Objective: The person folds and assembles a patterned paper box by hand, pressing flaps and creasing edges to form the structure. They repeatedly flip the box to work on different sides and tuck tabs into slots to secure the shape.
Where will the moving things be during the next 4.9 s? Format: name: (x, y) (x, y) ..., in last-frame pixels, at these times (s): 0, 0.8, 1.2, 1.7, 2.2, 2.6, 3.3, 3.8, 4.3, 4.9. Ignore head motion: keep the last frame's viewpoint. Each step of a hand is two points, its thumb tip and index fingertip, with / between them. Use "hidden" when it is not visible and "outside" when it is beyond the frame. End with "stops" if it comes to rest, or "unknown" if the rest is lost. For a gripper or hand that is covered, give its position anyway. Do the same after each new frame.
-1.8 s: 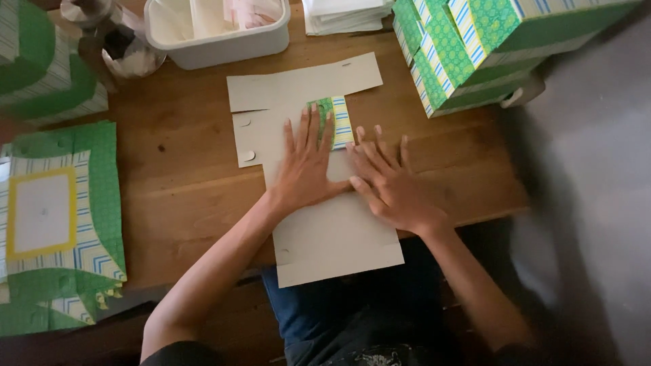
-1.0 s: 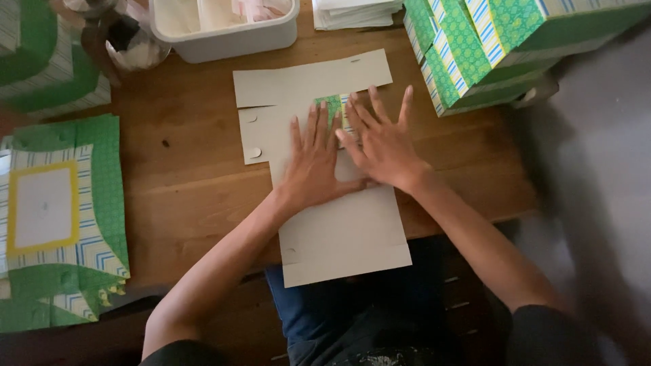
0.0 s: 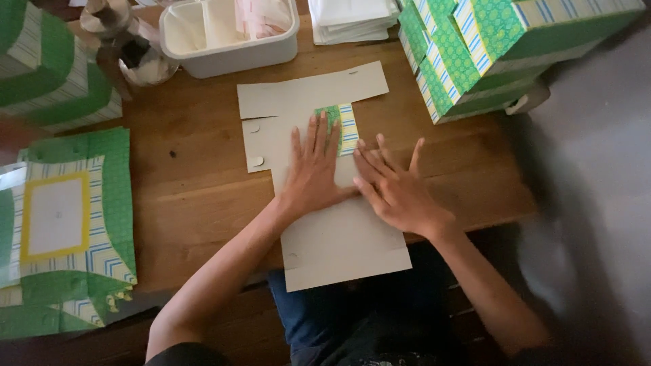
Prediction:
left hand: (367, 189)/(337, 123) (372, 191)/(338, 122) (375, 192)/(336, 122) (361, 188)/(337, 125) (364, 193)/(337, 125) (373, 191)/(336, 122) (360, 190)/(337, 124) (363, 194)/(338, 124) (272, 128)/(232, 84) (260, 121)/(219, 97)
right hand: (356, 181)/(350, 152) (333, 139)/(343, 109) (332, 128)/(342, 97) (347, 175)/(351, 146) (340, 158)/(348, 128) (332, 125)/(340, 92) (351, 177)/(352, 146) (344, 154)/(351, 125) (302, 144)/(303, 108) (304, 144)/(302, 106)

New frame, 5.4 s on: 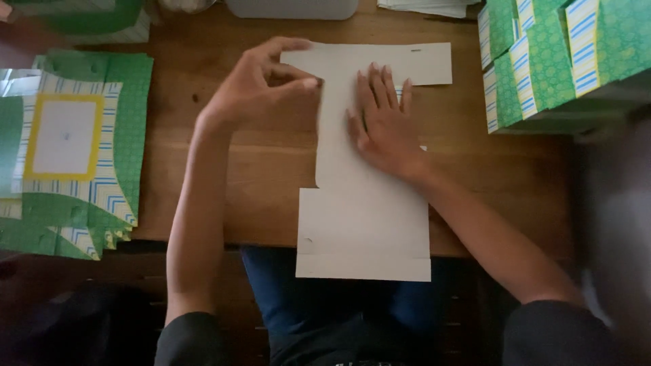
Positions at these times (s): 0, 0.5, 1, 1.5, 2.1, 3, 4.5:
left hand: (317, 86)/(312, 48) (340, 137)/(348, 100) (343, 156)/(336, 108) (342, 166)/(326, 129) (349, 116)/(327, 90) (353, 175)/(332, 140) (357, 178)/(333, 138)
right hand: (351, 110)/(361, 72) (361, 103)/(347, 72) (341, 118)/(345, 85) stops

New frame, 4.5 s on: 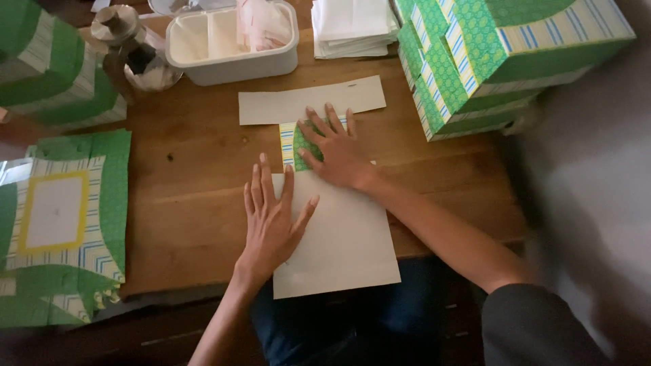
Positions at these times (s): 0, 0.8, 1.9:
left hand: (318, 200)/(293, 169) (308, 144)/(284, 124) (270, 105)/(273, 119)
right hand: (299, 150)/(298, 123) (307, 153)/(298, 123) (300, 148)/(325, 156)

